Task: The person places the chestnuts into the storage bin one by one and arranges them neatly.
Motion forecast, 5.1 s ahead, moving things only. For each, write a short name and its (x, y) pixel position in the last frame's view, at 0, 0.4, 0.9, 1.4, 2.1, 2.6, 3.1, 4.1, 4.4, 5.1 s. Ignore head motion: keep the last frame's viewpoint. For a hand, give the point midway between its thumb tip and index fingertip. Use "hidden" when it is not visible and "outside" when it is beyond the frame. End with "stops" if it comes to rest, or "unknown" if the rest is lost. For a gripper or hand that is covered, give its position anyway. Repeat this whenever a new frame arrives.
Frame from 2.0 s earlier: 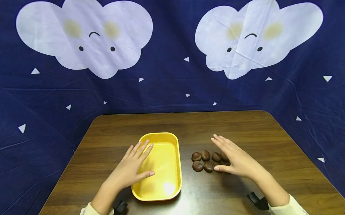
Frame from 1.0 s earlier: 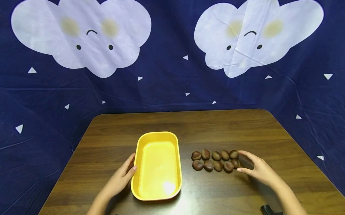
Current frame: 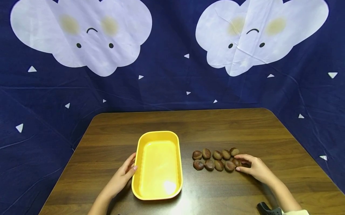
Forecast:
brown chestnut: (237, 163) (238, 162) (233, 151) (205, 143) (170, 157) (154, 172) (149, 181) (150, 185) stops
right hand: (236, 163) (237, 162) (233, 152) (206, 144) (169, 157) (153, 174) (149, 183) (150, 185) (146, 177) (170, 154)

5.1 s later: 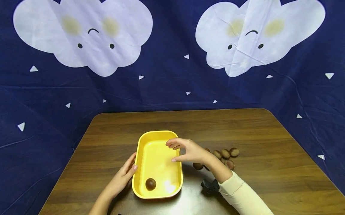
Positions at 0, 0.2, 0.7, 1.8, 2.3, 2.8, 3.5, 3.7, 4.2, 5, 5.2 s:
brown chestnut: (230, 165) (230, 165) (230, 165) (229, 165) (229, 164) (221, 159) (184, 154) (173, 154) (155, 158) (147, 168) (148, 170)
right hand: (170, 153) (186, 150) (217, 151) (228, 165) (228, 164) (220, 160) (183, 155) (172, 155) (154, 160) (147, 171) (147, 173)

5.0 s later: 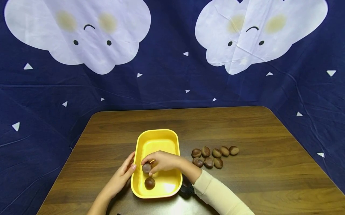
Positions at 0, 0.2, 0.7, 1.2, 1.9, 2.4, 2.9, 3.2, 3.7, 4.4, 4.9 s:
right hand: (146, 170) (146, 172) (147, 174) (147, 172) (143, 160) (159, 153) (188, 152) (202, 155) (216, 161) stops

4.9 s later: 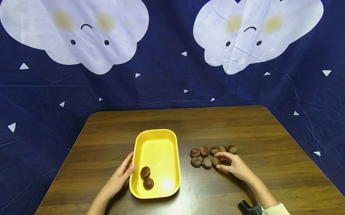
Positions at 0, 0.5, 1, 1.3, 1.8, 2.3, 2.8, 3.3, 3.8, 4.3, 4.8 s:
brown chestnut: (216, 161) (210, 154) (189, 147) (174, 148) (156, 152) (147, 158) (145, 163) stops
right hand: (216, 161) (210, 154) (188, 148) (174, 149) (155, 153) (145, 160) (144, 164) (146, 164) (146, 163) (144, 155) (153, 149)

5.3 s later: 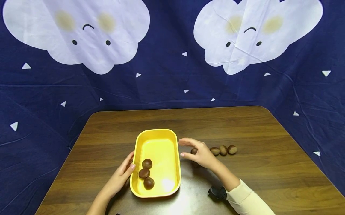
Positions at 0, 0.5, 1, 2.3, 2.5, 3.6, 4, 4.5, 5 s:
brown chestnut: (207, 162) (207, 162) (209, 160) (203, 153) (195, 150) (153, 146) (148, 150) (146, 155) (144, 156)
right hand: (181, 148) (200, 154) (206, 161) (201, 154) (193, 150) (152, 148) (146, 152) (145, 157) (146, 157)

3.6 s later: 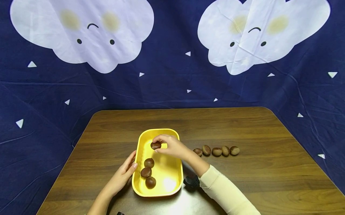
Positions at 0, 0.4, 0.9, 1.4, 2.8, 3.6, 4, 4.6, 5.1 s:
brown chestnut: (156, 145) (150, 149) (149, 154) stops
right hand: (154, 147) (149, 151) (147, 156) (148, 156) (174, 140) (195, 155) (196, 161) (196, 162) (194, 157)

